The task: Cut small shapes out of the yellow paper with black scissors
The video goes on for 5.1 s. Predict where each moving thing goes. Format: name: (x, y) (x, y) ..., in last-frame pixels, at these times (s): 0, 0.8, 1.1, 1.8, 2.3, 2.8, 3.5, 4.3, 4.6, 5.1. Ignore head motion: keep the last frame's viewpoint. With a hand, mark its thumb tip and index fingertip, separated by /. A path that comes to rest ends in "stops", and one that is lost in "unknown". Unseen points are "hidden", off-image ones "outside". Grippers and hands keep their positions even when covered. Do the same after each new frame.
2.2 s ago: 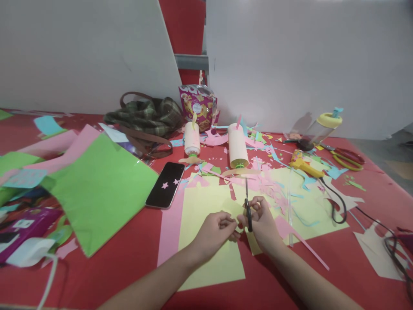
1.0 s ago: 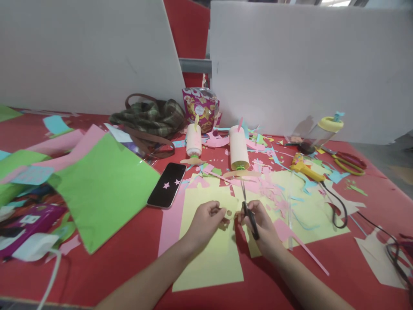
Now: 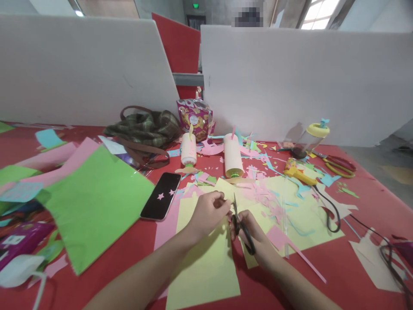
black scissors: (237, 220) (238, 221) (236, 221) (232, 228) (229, 234) (226, 247) (225, 251) (241, 219) (250, 214) (260, 204)
small yellow paper piece: (230, 205) (231, 205) (229, 206) (221, 209) (214, 215) (204, 227) (201, 237) (221, 213) (233, 216) (233, 201)
left hand: (230, 202)/(222, 210) (231, 204)/(222, 211) (230, 204)/(220, 210) (218, 210)/(207, 211) (213, 217)/(201, 215) (197, 229)/(196, 229) (195, 237)/(192, 233) (221, 215)/(217, 220) (229, 211)/(228, 217) (229, 199)/(230, 206)
right hand: (241, 230)/(241, 225) (239, 228)/(241, 226) (237, 229)/(241, 228) (232, 239)/(239, 234) (230, 249)/(241, 241) (227, 265)/(239, 250) (227, 273)/(239, 254) (241, 230)/(245, 226) (241, 223)/(252, 219) (247, 206)/(262, 206)

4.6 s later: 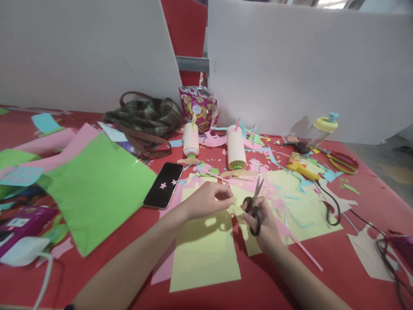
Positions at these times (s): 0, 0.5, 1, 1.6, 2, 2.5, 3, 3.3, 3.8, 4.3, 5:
black scissors: (254, 205) (264, 196) (247, 186) (235, 193) (244, 194) (224, 210) (228, 207) (229, 206) (229, 206) (226, 210) (242, 197)
small yellow paper piece: (236, 207) (237, 192) (233, 195) (229, 200) (223, 180) (222, 178) (226, 183) (227, 183) (227, 184) (223, 185) (224, 201)
left hand: (233, 202)/(232, 208) (233, 190)/(234, 197) (235, 193)/(233, 202) (229, 206)/(225, 213) (221, 180)/(219, 187) (218, 177)/(217, 183) (223, 185)/(223, 192) (225, 185)/(224, 191) (225, 185)/(223, 193) (221, 186)/(218, 193) (221, 199)/(220, 206)
right hand: (244, 213)/(255, 210) (251, 197)/(267, 198) (237, 192)/(253, 188) (232, 203)/(242, 193) (237, 196)/(247, 196) (217, 214)/(225, 216) (221, 208)/(228, 210) (222, 207)/(229, 212) (222, 208)/(232, 214) (219, 214)/(231, 217) (229, 205)/(244, 200)

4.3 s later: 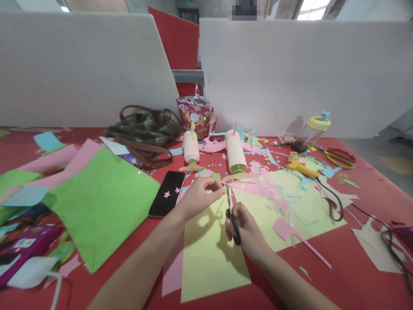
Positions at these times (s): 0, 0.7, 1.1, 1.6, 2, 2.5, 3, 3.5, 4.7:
black scissors: (231, 214) (246, 199) (241, 197) (249, 195) (249, 195) (245, 199) (240, 206) (236, 209) (234, 213)
small yellow paper piece: (226, 189) (229, 205) (231, 209) (235, 202) (236, 201) (233, 205) (225, 184) (224, 181) (222, 184)
left hand: (224, 190)/(222, 197) (225, 203)/(225, 210) (227, 209)/(226, 217) (235, 201)/(234, 206) (236, 203)/(233, 212) (231, 207)/(231, 215) (223, 188)/(223, 198) (222, 184)/(221, 194) (221, 188)/(221, 198)
right hand: (224, 218)/(236, 220) (234, 208)/(248, 202) (231, 211)/(244, 198) (237, 203)/(251, 196) (236, 204)/(250, 196) (234, 207)/(248, 198) (238, 211)/(242, 209) (235, 220)/(238, 214) (243, 228)/(237, 218)

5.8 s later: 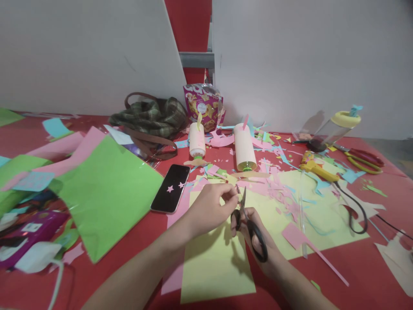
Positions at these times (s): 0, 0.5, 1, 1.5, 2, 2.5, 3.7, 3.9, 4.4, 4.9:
black scissors: (244, 219) (244, 218) (245, 216) (245, 216) (245, 216) (244, 216) (244, 218) (254, 214) (253, 214) (259, 212)
small yellow paper piece: (239, 197) (239, 196) (241, 196) (240, 196) (241, 197) (238, 198) (233, 200) (237, 212) (241, 225) (242, 222)
left hand: (236, 198)/(235, 209) (236, 198)/(237, 208) (239, 196)/(238, 208) (237, 197)/(236, 209) (239, 196)/(236, 209) (236, 197)/(235, 209) (230, 202)/(228, 211) (231, 214)/(230, 225) (233, 228)/(228, 238) (235, 218)/(235, 228)
right hand: (256, 238)/(245, 225) (255, 236)/(245, 223) (255, 232)/(246, 224) (254, 233)/(247, 224) (253, 231)/(248, 226) (253, 234)/(247, 226) (248, 230)/(251, 223) (246, 230)/(255, 216) (239, 227)/(254, 216) (245, 222)/(258, 213)

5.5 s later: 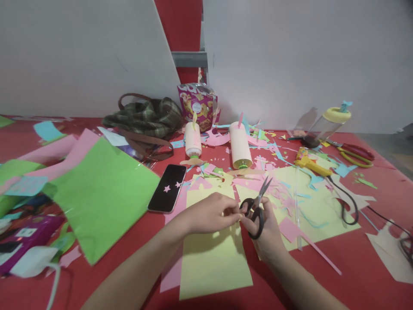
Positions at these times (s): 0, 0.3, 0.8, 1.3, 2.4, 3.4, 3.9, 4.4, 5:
black scissors: (256, 207) (255, 206) (239, 213) (240, 213) (242, 213) (243, 213) (242, 213) (240, 215) (238, 216)
small yellow paper piece: (241, 216) (240, 215) (231, 186) (234, 190) (238, 192) (238, 191) (236, 192) (232, 194) (230, 194)
left hand: (237, 217)/(236, 225) (237, 214)/(236, 223) (229, 188)/(228, 198) (231, 192)/(230, 201) (235, 193)/(235, 203) (235, 193)/(235, 203) (233, 193)/(233, 204) (230, 194)/(229, 205) (227, 196)/(226, 205)
right hand: (242, 216)/(254, 207) (242, 216)/(253, 208) (246, 226)/(241, 212) (249, 231)/(241, 214) (251, 226)/(244, 213) (249, 223)/(245, 214) (247, 226)/(244, 215) (245, 228)/(243, 218) (239, 224)/(244, 219)

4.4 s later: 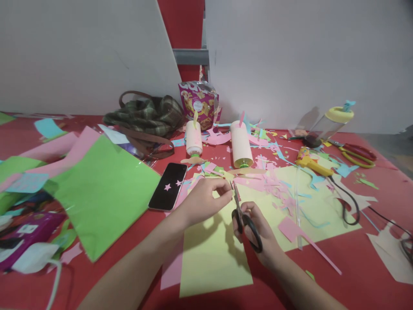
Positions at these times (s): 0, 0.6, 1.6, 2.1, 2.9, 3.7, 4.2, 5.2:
black scissors: (241, 214) (239, 215) (253, 206) (257, 205) (241, 212) (243, 211) stops
small yellow paper piece: (233, 193) (231, 193) (238, 218) (241, 215) (235, 194) (239, 192) stops
left hand: (231, 193)/(230, 204) (228, 195)/(227, 204) (233, 217)/(231, 225) (237, 215)/(235, 225) (232, 193)/(232, 204) (237, 194)/(236, 205) stops
right hand: (246, 227)/(244, 217) (240, 223)/(245, 218) (241, 216)/(253, 205) (243, 214)/(257, 203) (248, 228)/(240, 208) (252, 226)/(241, 207) (252, 224)/(242, 207) (250, 222)/(243, 209)

